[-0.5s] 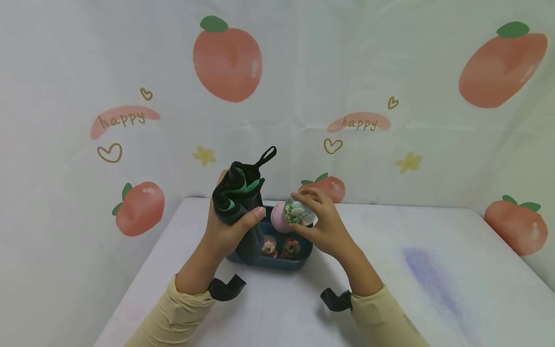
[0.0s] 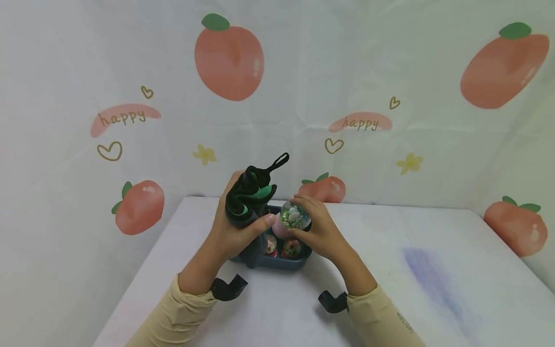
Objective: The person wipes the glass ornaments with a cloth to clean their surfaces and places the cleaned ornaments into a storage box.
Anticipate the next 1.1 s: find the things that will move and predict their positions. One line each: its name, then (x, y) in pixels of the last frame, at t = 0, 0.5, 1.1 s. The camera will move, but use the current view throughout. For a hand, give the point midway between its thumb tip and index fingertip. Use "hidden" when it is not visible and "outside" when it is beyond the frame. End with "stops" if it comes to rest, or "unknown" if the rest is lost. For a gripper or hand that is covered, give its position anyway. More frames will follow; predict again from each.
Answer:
black and green cloth: (250, 204) (253, 208) (264, 215)
left hand: (266, 195) (270, 198) (280, 207)
right hand: (287, 217) (286, 224) (302, 213)

